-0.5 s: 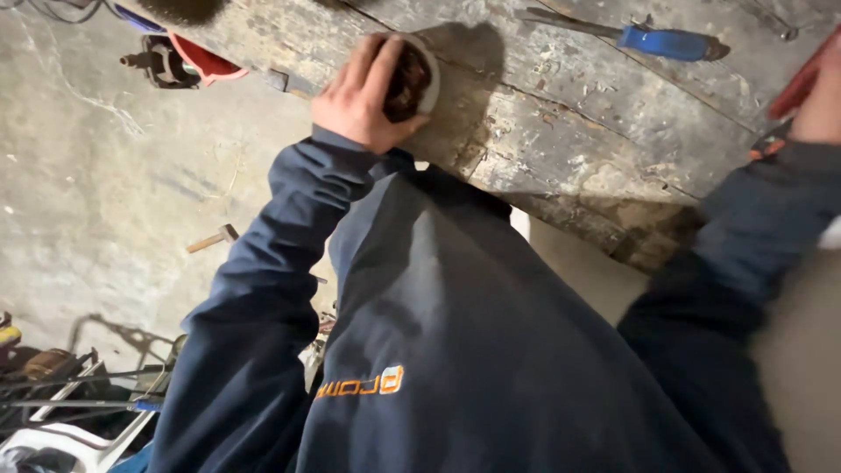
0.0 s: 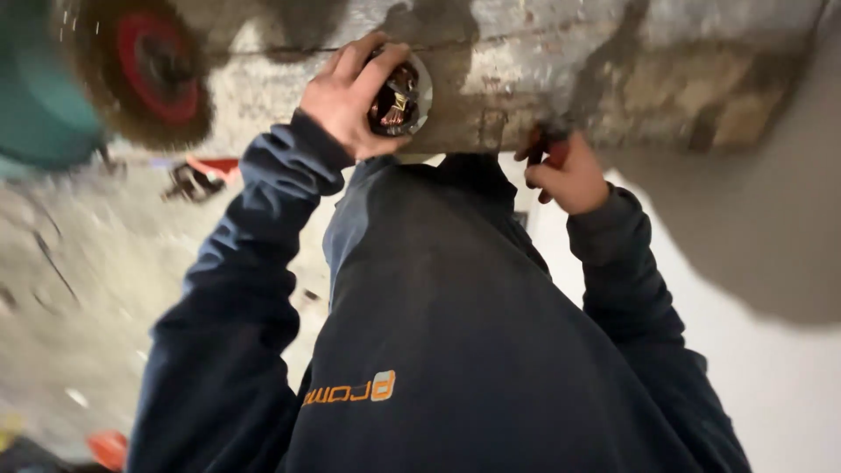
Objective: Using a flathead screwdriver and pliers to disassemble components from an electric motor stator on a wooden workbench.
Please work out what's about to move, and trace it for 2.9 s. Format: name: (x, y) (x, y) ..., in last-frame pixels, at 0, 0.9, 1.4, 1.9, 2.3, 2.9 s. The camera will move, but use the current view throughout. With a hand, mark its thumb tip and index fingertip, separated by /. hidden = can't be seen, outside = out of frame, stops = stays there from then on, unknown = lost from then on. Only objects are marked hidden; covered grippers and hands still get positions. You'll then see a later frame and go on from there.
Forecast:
round motor stator with copper windings: (393, 95) (405, 101) (405, 109) (406, 127) (404, 130) (400, 139)
red-handled pliers: (549, 145) (481, 135) (473, 155) (466, 173) (460, 177) (459, 183)
left hand: (398, 144)/(408, 52) (405, 140)/(423, 63) (404, 145)/(426, 76) (417, 74)/(422, 71) (416, 83)/(425, 89) (425, 104)/(422, 97)
right hand: (539, 168)/(533, 140) (497, 145)/(510, 110) unknown

